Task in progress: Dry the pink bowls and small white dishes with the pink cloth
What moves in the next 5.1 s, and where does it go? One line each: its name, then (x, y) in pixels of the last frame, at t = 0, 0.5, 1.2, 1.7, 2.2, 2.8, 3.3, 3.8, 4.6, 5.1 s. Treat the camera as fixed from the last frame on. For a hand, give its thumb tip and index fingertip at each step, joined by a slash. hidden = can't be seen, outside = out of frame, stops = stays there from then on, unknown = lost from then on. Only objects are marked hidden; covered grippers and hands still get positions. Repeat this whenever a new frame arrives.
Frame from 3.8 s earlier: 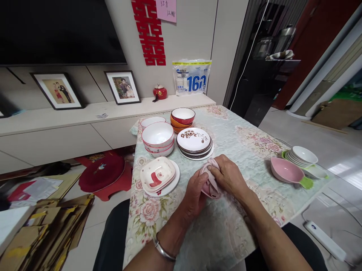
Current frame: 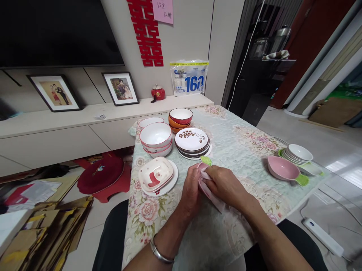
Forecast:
small pink bowl with green leaf handle: (205, 178) (204, 177) (207, 184) (214, 193) hidden hidden (209, 182) (209, 183) (210, 186) (207, 180)
pale pink cloth: (210, 188) (218, 199) (217, 179) (221, 178) (222, 170) (211, 173) (219, 178) (218, 179) (218, 180) (220, 175)
right hand: (208, 179)/(206, 180) (208, 187)/(210, 193) (210, 164)/(209, 155) (212, 163)/(209, 161) (213, 158)/(209, 156) (205, 173)/(203, 157) (209, 165)/(209, 166) (208, 166)/(210, 169) (208, 169)/(205, 164) (212, 160)/(210, 162)

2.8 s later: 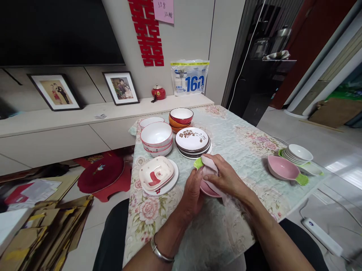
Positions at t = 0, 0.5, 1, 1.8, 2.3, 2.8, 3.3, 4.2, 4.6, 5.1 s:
small pink bowl with green leaf handle: hidden (210, 182) (210, 182) (211, 185) (208, 179) (208, 180) (210, 185) (216, 191) (205, 177) (209, 184)
pale pink cloth: (212, 172) (219, 178) (218, 179) (219, 179) (220, 175) (214, 175) (213, 176) (215, 179) (217, 171) (218, 178)
right hand: (205, 173)/(203, 156) (210, 165)/(209, 166) (208, 165)/(210, 168) (209, 168)/(205, 164) (213, 159)/(211, 161) (212, 178)/(207, 153) (210, 173)/(206, 168) (215, 172)/(205, 170) (216, 162)/(214, 162) (217, 170)/(210, 169)

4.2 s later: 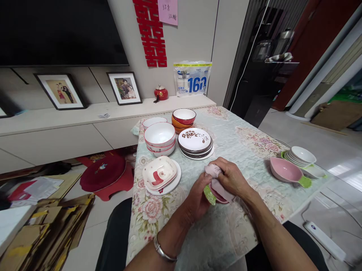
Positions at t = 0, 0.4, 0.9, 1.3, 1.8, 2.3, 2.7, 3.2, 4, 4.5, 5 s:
small pink bowl with green leaf handle: (219, 191) (209, 177) (213, 184) (210, 181) (215, 187) (213, 188) (212, 188) (212, 186) (212, 189) (213, 188) (214, 183)
pale pink cloth: (218, 180) (220, 172) (221, 179) (221, 173) (219, 177) (208, 173) (215, 176) (215, 176) (214, 176) (216, 174) (220, 166)
left hand: (212, 174)/(217, 171) (210, 177)/(208, 163) (212, 173)/(215, 166) (212, 174)/(212, 166) (223, 190)/(220, 171) (221, 193)/(219, 180) (227, 195)/(221, 175) (228, 196)/(206, 161) (223, 190)/(203, 160) (219, 189)/(203, 160) (220, 192)/(203, 161)
right hand: (218, 172)/(208, 170) (219, 163)/(217, 163) (220, 170)/(213, 170) (218, 162)/(218, 159) (214, 170)/(213, 168) (212, 174)/(215, 177) (218, 171)/(215, 172) (218, 169)/(213, 169) (216, 169)/(210, 168) (216, 166)/(210, 165) (215, 165)/(211, 157)

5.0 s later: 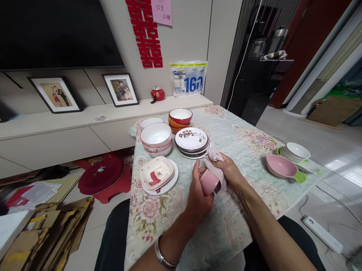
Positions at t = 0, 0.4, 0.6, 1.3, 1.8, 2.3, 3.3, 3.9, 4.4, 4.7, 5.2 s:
pale pink cloth: (215, 165) (224, 163) (224, 158) (214, 158) (210, 157) (204, 159) (205, 162) (206, 160) (208, 165) (203, 170) (214, 168)
left hand: (216, 190)/(199, 160) (213, 189)/(202, 164) (212, 187)/(204, 165) (209, 183)/(211, 176) (208, 180)/(208, 173) (210, 181)/(208, 169) (209, 178)/(210, 170) (200, 171)/(203, 168) (214, 182)/(215, 173) (207, 179)/(209, 172) (206, 180)/(208, 177)
right hand: (211, 163)/(207, 156) (220, 152)/(214, 156) (217, 156)/(218, 154) (209, 163)/(204, 161) (209, 165)/(204, 155) (210, 165)/(202, 156) (205, 167)/(202, 160) (206, 169)/(202, 159) (209, 168)/(205, 164) (205, 171)/(202, 168) (213, 161)/(211, 166)

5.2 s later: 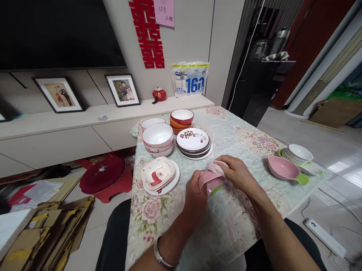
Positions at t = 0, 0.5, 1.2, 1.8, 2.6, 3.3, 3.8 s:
small pink bowl with green leaf handle: (212, 182) (212, 185) (205, 183) (212, 186) (211, 180) (209, 180) (206, 176)
pale pink cloth: (215, 169) (215, 174) (208, 165) (208, 168) (208, 162) (218, 168) (224, 165)
left hand: (208, 181)/(210, 178) (219, 187)/(215, 182) (206, 175)/(203, 172) (204, 168)/(212, 169) (199, 166)/(209, 166) (200, 170)/(207, 168) (198, 173)/(200, 168)
right hand: (215, 162)/(213, 167) (211, 168)/(211, 171) (211, 159)/(205, 165) (211, 166)/(204, 165) (210, 162)/(205, 164) (214, 156)/(213, 165) (222, 151)/(221, 154)

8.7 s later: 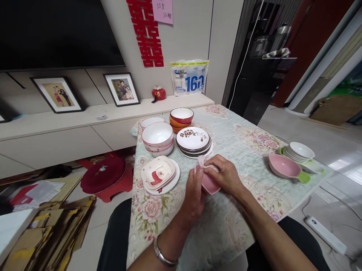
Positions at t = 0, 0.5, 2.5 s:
pale pink cloth: (204, 164) (201, 170) (213, 186)
right hand: (205, 167)/(203, 166) (205, 178)/(202, 180) (205, 187)/(203, 186)

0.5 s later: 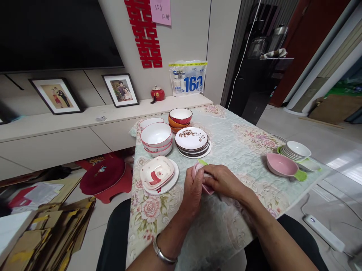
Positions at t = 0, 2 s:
pale pink cloth: (199, 170) (211, 185)
right hand: (204, 178)/(201, 180) (203, 187)/(201, 185)

